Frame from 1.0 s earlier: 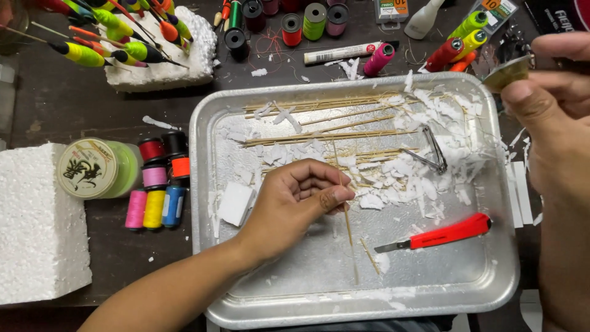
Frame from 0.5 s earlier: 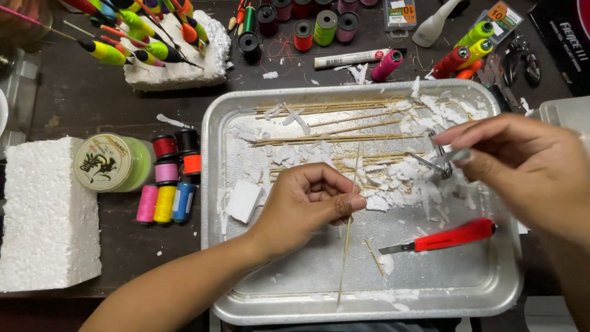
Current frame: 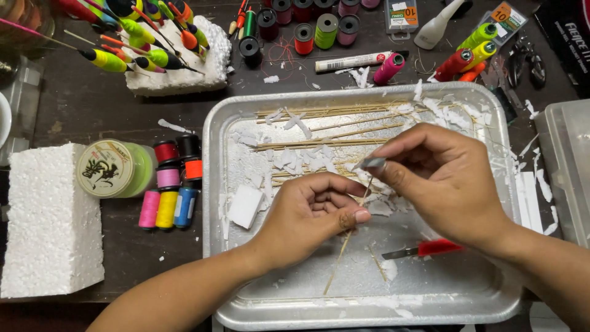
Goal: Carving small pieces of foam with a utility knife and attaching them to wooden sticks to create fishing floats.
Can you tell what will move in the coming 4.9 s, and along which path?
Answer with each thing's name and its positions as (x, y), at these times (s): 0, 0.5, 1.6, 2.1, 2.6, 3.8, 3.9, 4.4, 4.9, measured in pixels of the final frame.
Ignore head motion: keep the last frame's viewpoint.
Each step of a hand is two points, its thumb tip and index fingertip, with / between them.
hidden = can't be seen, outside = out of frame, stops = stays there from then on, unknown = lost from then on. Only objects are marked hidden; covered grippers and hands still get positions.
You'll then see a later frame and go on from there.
thin wooden stick: (350, 232) (347, 231) (369, 197) (417, 144) (415, 143) (362, 161) (361, 162) (357, 162) (376, 159)
small white foam block: (245, 206) (245, 206) (245, 206) (245, 204) (309, 169) (344, 176) stops
gold glue tube: (372, 165) (371, 186) (467, 140) stops
left hand: (367, 216)/(363, 197) (363, 208)/(360, 207) (373, 222)/(367, 219) (262, 217)/(236, 189) (315, 196)/(311, 143) (345, 184)/(340, 160) (344, 182)/(340, 159) (340, 178)/(337, 156) (342, 189)/(336, 157)
right hand: (374, 168)/(377, 155) (366, 189)/(386, 177) (384, 245)/(369, 215) (407, 200)/(398, 197) (411, 193)/(398, 183) (368, 202)/(367, 157) (368, 204)/(367, 158) (362, 219)/(360, 162) (373, 216)/(378, 165)

